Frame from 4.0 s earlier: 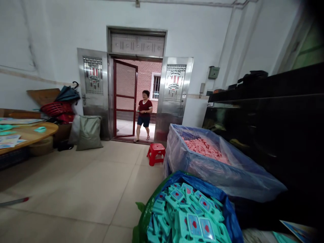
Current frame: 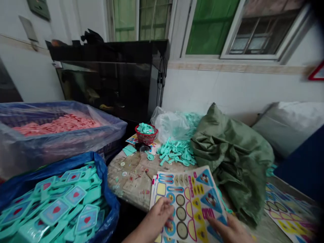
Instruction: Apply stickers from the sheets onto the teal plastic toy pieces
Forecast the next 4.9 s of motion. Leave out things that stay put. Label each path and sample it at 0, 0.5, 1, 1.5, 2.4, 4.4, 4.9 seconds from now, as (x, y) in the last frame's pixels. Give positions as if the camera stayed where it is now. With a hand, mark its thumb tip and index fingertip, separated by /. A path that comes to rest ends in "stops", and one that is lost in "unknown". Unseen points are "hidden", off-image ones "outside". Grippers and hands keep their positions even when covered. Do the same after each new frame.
stack of colorful sticker sheets with yellow backing: (186, 208) (163, 203) (162, 202) (175, 201) (174, 203) hidden hidden
left hand: (172, 206)/(171, 202) (169, 191)/(174, 192) (167, 193)/(167, 191) stops

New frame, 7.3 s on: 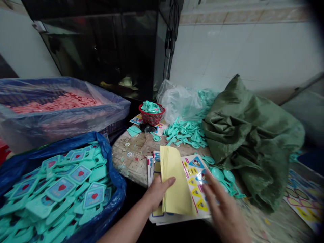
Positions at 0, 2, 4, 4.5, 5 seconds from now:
stack of colorful sticker sheets with yellow backing: (178, 186) (184, 189) hidden hidden (185, 186)
right hand: (203, 189)/(205, 173) (176, 192)/(184, 175) unknown

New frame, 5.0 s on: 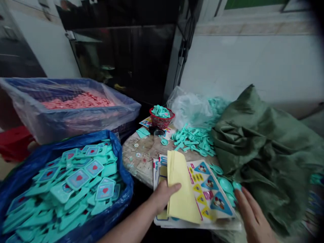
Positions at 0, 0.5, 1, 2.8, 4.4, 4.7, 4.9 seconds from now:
right hand: (238, 194)/(236, 184) (183, 192)/(186, 179) (222, 192)/(222, 179) (216, 189)/(211, 183) (185, 192)/(183, 180) unknown

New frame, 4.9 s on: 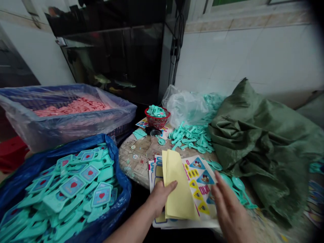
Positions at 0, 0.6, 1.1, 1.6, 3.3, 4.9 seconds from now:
right hand: (209, 189)/(210, 175) (193, 188)/(190, 182) (178, 195)/(185, 178) (222, 188)/(225, 178) (203, 191)/(205, 175) (213, 184)/(213, 175)

